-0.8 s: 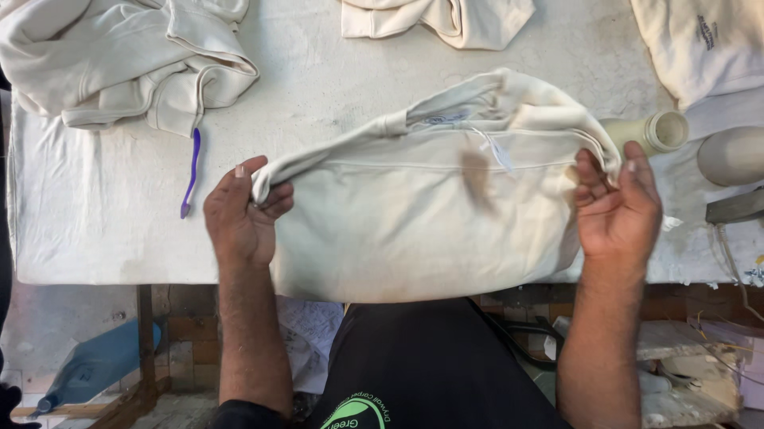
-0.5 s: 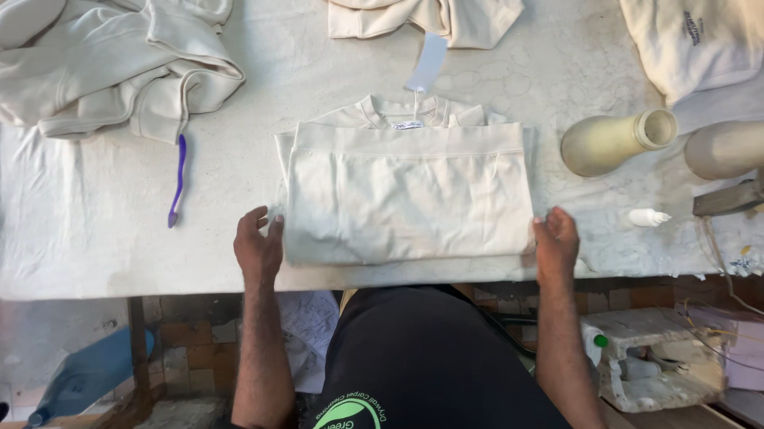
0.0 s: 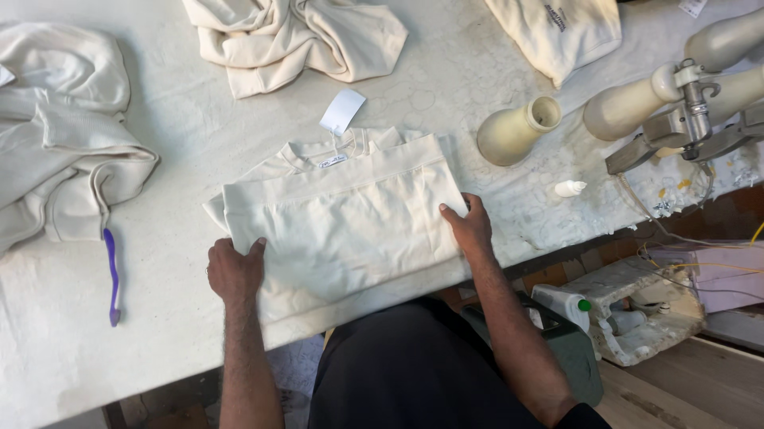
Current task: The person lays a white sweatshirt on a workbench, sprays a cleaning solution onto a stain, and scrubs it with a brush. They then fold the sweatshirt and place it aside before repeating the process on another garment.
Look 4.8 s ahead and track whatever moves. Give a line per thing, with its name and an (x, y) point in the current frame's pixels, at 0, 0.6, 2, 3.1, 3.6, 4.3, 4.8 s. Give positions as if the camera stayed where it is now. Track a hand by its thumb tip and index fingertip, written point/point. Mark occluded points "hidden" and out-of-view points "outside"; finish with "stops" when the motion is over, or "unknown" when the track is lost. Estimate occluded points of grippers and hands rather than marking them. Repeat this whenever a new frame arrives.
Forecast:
spray gun with cream tank: (654, 117) (654, 117) (502, 250) (488, 238) (488, 236) (487, 231) (669, 245)
left hand: (260, 242)/(234, 246) (238, 238)/(209, 244) (367, 145)/(361, 146) (363, 146)/(360, 147) (361, 146)/(359, 148) (359, 147)/(358, 147) (398, 161)/(377, 138)
right hand: (442, 208)/(459, 198) (433, 209)/(443, 200) (513, 296)/(510, 276) (483, 270)/(496, 257) (480, 269)/(496, 256) (480, 268)/(493, 253) (647, 280)/(657, 272)

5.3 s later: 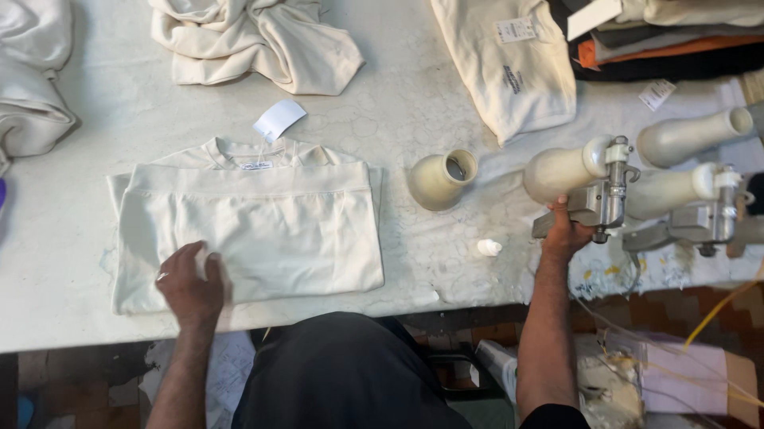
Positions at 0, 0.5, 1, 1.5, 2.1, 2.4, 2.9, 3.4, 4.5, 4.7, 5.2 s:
white sweatshirt with neck tag: (248, 229) (248, 229) (264, 229) (284, 200) (504, 56) stops
crumpled cream sweatshirt: (253, 43) (253, 43) (253, 43) (253, 43) (253, 43) outside (248, 59) (233, 158) (251, 181) (278, 184) (294, 200)
small white dropper bottle: (488, 248) (488, 248) (488, 248) (488, 248) (488, 248) (488, 248) (488, 248) (488, 248) (486, 243) (536, 256) (588, 248)
left hand: (214, 254)/(202, 241) (150, 263)/(116, 258) (173, 238)/(141, 232) (182, 125)/(186, 116) (344, 26)/outside (256, 41)/(239, 15) (257, 143)/(251, 123) (195, 265)/(207, 259) (246, 179)/(234, 168) (268, 193)/(257, 183) (390, 283)/(394, 261)
right hand: (563, 195)/(582, 191) (548, 255)/(571, 254) (368, 245)/(397, 232) (393, 177)/(379, 167) (516, 217)/(533, 202) (407, 264)/(411, 253) (342, 233)/(350, 214) (339, 264)/(346, 241) (475, 240)/(495, 235) (523, 250)/(538, 249) (513, 289)/(546, 256)

